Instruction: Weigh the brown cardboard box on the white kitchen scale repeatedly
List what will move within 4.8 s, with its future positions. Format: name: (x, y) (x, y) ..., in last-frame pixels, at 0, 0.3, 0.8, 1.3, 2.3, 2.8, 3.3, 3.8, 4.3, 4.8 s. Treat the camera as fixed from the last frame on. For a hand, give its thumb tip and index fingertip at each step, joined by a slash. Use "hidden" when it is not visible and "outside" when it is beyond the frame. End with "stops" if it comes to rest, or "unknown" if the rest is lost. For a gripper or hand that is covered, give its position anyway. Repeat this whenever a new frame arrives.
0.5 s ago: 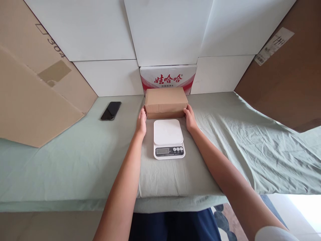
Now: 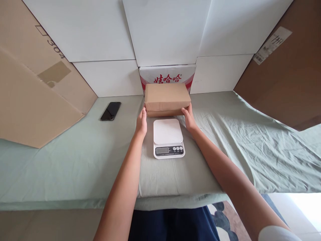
small brown cardboard box: (168, 99) (164, 102) (169, 117) (169, 118) (169, 119) (169, 119) (169, 119) (169, 119) (169, 119) (171, 102)
left hand: (143, 109)/(148, 104) (126, 126)/(137, 110) (133, 145)/(142, 127) (133, 146)/(140, 128) (117, 143)/(128, 126) (120, 142)/(130, 125) (122, 142)/(132, 125) (128, 143)/(136, 125) (133, 143)/(139, 127) unknown
right hand: (183, 108)/(184, 97) (183, 121)/(191, 102) (189, 137)/(195, 118) (191, 135)/(194, 118) (206, 125)/(203, 117) (205, 125)/(200, 118) (205, 124)/(200, 119) (206, 124)/(201, 118) (199, 128)/(200, 116) (190, 117)/(194, 103)

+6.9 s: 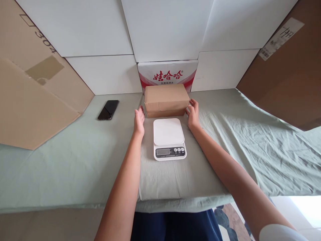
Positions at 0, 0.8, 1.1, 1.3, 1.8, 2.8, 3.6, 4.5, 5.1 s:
small brown cardboard box: (167, 100) (167, 100) (167, 101) (167, 96) (171, 117) (171, 120) stops
left hand: (133, 109)/(142, 105) (140, 109)/(148, 104) (143, 109)/(149, 104) (141, 111)/(146, 103) (138, 150)/(142, 129) (138, 152)/(141, 130) (118, 147)/(128, 128) (126, 148)/(134, 128) (129, 147)/(136, 128)
right hand: (189, 105)/(191, 100) (187, 106)/(187, 100) (182, 108)/(183, 99) (184, 111)/(189, 96) (194, 143)/(198, 123) (194, 140)/(195, 125) (210, 125)/(209, 119) (208, 125)/(205, 120) (208, 125)/(205, 120)

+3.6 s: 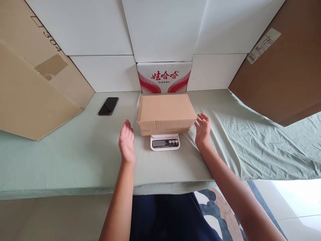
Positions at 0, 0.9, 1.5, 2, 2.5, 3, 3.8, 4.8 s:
small brown cardboard box: (166, 114) (166, 114) (166, 114) (166, 114) (166, 114) (166, 114) (166, 113) (162, 99)
left hand: (119, 136)/(127, 121) (125, 136)/(132, 121) (128, 136)/(134, 121) (130, 136)/(135, 120) (131, 136)/(136, 120) (131, 137)/(136, 121) (135, 138)/(140, 123) unknown
right hand: (202, 120)/(201, 115) (199, 119)/(197, 116) (199, 119)/(197, 116) (199, 118)/(196, 116) (198, 118)/(195, 117) (199, 119)/(195, 117) (186, 128)/(186, 118) (177, 106)/(181, 100)

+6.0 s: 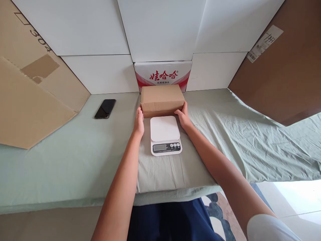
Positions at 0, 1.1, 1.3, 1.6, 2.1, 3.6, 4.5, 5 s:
small brown cardboard box: (162, 100) (163, 100) (163, 97) (165, 105) (166, 117) stops
left hand: (138, 109)/(142, 102) (141, 110)/(142, 105) (140, 110)/(141, 103) (137, 124)/(140, 111) (134, 146)/(138, 127) (134, 146)/(135, 126) (133, 143)/(134, 124) (131, 146)/(132, 125)
right hand: (176, 112)/(179, 100) (176, 111)/(178, 101) (175, 110)/(180, 99) (180, 121)/(184, 108) (183, 135)/(186, 123) (198, 127)/(199, 119) (195, 110)/(192, 110) (204, 108)/(201, 107)

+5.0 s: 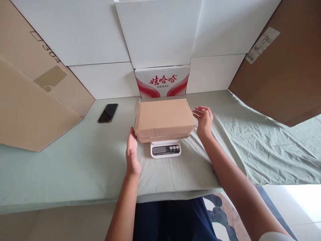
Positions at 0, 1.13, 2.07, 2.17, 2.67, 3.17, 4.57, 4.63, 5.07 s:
small brown cardboard box: (165, 120) (162, 97) (163, 103) stops
left hand: (130, 148)/(132, 128) (145, 108)/(144, 106) (141, 111)/(141, 105) (139, 111)/(139, 106) (138, 110)/(139, 106) (139, 109)/(143, 106) stops
right hand: (202, 110)/(199, 109) (173, 112)/(181, 99) (176, 114)/(181, 105) stops

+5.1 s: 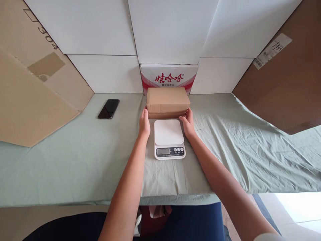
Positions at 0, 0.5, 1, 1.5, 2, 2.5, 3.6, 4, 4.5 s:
small brown cardboard box: (168, 102) (167, 103) (166, 102) (175, 114) (173, 121) stops
left hand: (144, 109)/(147, 104) (143, 108)/(147, 104) (143, 107)/(146, 103) (146, 146)/(145, 124) (145, 146)/(144, 127) (144, 146)/(142, 127) (142, 146)/(145, 128) (137, 146)/(138, 127) (127, 142)/(132, 125)
right hand: (180, 117)/(184, 106) (178, 115)/(185, 103) (179, 114)/(183, 107) (189, 141)/(197, 122) (189, 140)/(192, 126) (189, 139)/(192, 126) (199, 135)/(192, 122) (204, 132)/(201, 118) (221, 126)/(215, 120)

